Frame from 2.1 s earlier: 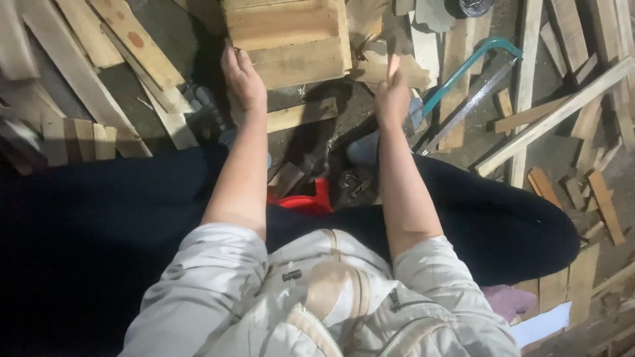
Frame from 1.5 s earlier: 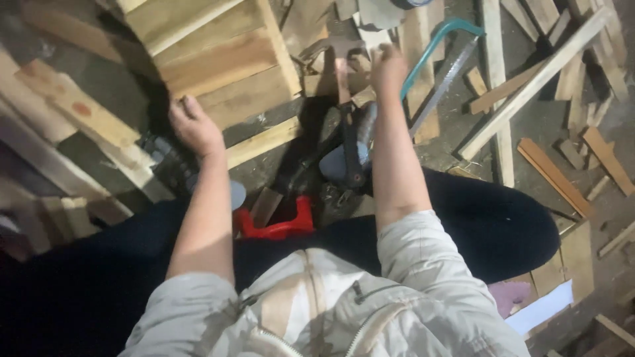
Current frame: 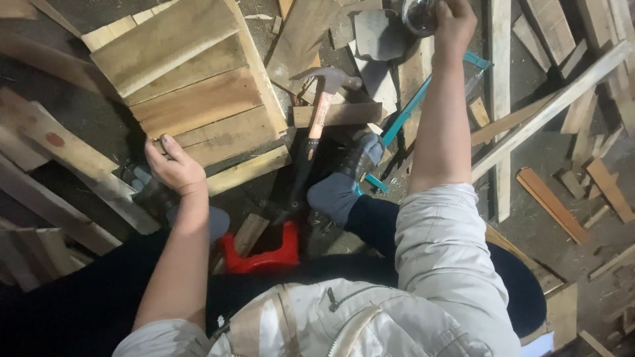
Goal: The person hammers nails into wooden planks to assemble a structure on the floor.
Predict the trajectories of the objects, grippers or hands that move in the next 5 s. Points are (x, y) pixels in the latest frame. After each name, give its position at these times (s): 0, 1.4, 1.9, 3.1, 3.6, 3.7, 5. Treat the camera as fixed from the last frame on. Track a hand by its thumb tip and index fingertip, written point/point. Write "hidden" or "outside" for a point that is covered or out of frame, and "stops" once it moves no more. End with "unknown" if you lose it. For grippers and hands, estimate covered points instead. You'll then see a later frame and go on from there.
claw hammer: (319, 121) (319, 121) (319, 121) (319, 121) (325, 120) (329, 120) (232, 174)
wooden slat crate: (187, 87) (196, 150) stops
left hand: (164, 138)/(155, 136) (178, 174)/(174, 173) (177, 176)/(172, 174) (178, 170)/(177, 181) (182, 167)/(174, 181) (182, 168)/(174, 180) (181, 164)/(180, 166)
right hand: (440, 3)/outside (187, 162)/(186, 163) (181, 157)/(178, 154) (255, 123)/(260, 115) (317, 139)/(324, 132) (317, 127)/(323, 127) (235, 211)/(219, 188)

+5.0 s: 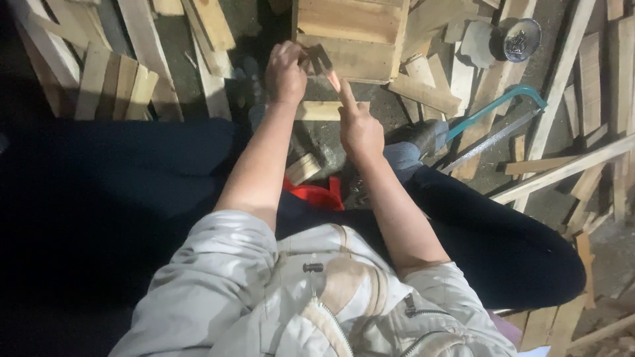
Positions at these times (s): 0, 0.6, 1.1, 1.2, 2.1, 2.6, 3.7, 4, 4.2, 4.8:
claw hammer: (339, 87) (336, 85) (345, 82) (345, 82) (344, 89) (341, 80) (345, 74) (337, 76) (335, 77) (341, 76)
right hand: (340, 112)/(343, 82) (339, 111)/(341, 80) (343, 108)/(350, 75) (343, 107)/(351, 74) (343, 107)/(348, 78) (340, 102)/(348, 74) (343, 95)/(354, 66) (337, 101)/(344, 70) (334, 100)/(342, 75) (342, 97)/(350, 67)

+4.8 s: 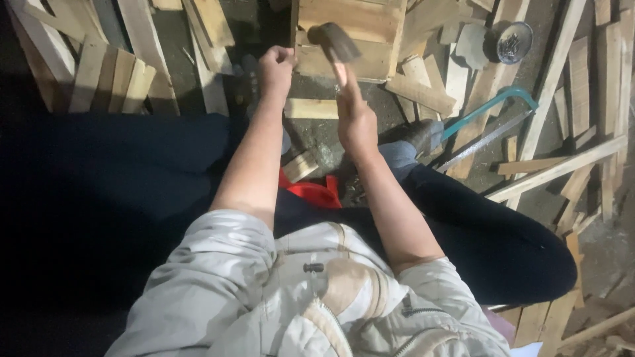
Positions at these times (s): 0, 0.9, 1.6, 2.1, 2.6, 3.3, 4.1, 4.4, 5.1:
claw hammer: (342, 77) (344, 80) (357, 79) (353, 84) (338, 88) (358, 89) (361, 83) (334, 85) (360, 88)
left hand: (294, 57)/(295, 58) (293, 57)/(295, 57) (312, 59)/(293, 53) (311, 51)/(296, 51) (285, 54)/(292, 47) (285, 57)/(291, 50) (284, 57)/(296, 50) (279, 62)/(292, 55) (292, 60)/(293, 54)
right hand: (342, 99)/(350, 69) (341, 102)/(353, 73) (352, 101)/(366, 75) (348, 103)/(360, 78) (337, 107)/(345, 83) (354, 100)/(350, 96) (357, 99)/(367, 73) (333, 104)/(340, 79) (354, 104)/(364, 79)

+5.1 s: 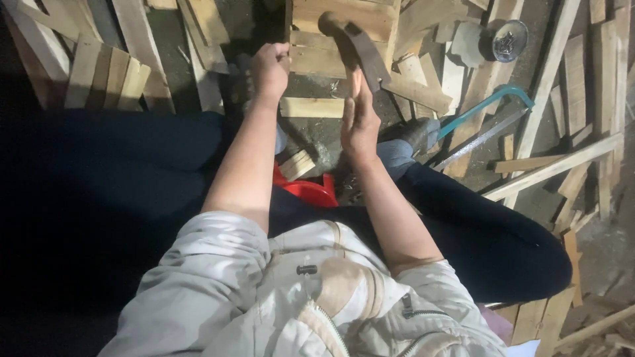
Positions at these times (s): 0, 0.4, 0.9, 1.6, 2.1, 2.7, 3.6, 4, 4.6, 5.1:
claw hammer: (356, 83) (362, 77) (363, 70) (354, 84) (346, 87) (362, 85) (335, 84) (333, 84) (348, 84) (347, 80)
left hand: (288, 57)/(290, 50) (288, 57)/(293, 52) (285, 63)/(291, 47) (292, 74)/(283, 44) (290, 74)/(282, 44) (290, 73)/(281, 44) (291, 64)/(289, 42) (289, 66)/(290, 43) (306, 52)/(290, 36) (298, 70)/(287, 32)
right hand: (351, 100)/(361, 74) (355, 97)/(370, 69) (363, 85)/(370, 60) (355, 93)/(357, 73) (343, 96)/(349, 79) (361, 93)/(364, 78) (339, 105)/(338, 78) (332, 102)/(336, 77) (346, 111)/(357, 80) (344, 108)/(356, 77)

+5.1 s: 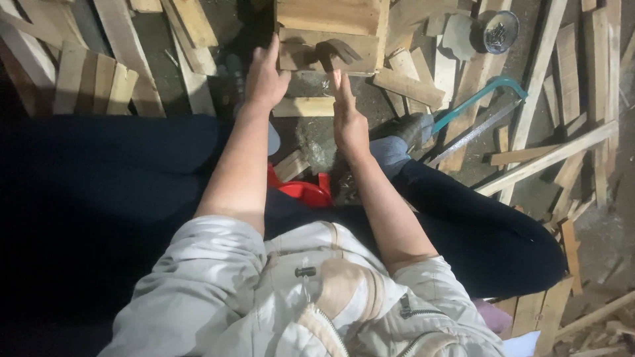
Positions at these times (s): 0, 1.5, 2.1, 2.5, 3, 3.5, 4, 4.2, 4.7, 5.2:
claw hammer: (337, 80) (329, 82) (347, 80) (349, 72) (403, 93) (393, 74) (411, 37) (412, 42) (402, 88) (416, 74)
wooden slat crate: (330, 32) (331, 29) (332, 33) (330, 29) (337, 11) outside (327, 10) (329, 14) (326, 37) (326, 37)
wide pale wooden plank: hidden outside outside outside outside outside outside outside (307, 51) (309, 53)
left hand: (288, 71)/(275, 33) (283, 67)/(284, 36) (284, 67)/(278, 39) (285, 68)/(285, 40) (310, 77)/(298, 87) outside (272, 12)/(241, 33) (300, 17)/(268, 1) (338, 55)/(329, 11) (337, 56)/(329, 11)
right hand: (336, 108)/(347, 77) (331, 99)/(330, 77) (345, 103)/(354, 77) (344, 100)/(359, 69) (384, 94)/(386, 96) (383, 69)/(382, 71) (398, 30)/(395, 32) (399, 43)/(396, 41) (397, 125)/(413, 79) (420, 113)/(424, 57)

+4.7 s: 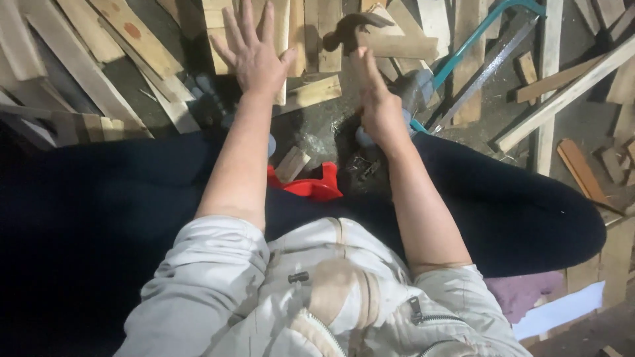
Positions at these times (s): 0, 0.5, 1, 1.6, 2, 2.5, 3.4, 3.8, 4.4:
claw hammer: (365, 61) (377, 41) (376, 49) (384, 71) (367, 108) (371, 103) (357, 97) (373, 74) (383, 56)
right hand: (372, 102)/(373, 48) (395, 82)/(378, 20) (384, 66)/(375, 39) (373, 94)/(393, 60) (363, 118)/(365, 99) (368, 117)/(366, 101) (353, 115)/(354, 90) (363, 89)/(369, 96) (378, 76)/(386, 73)

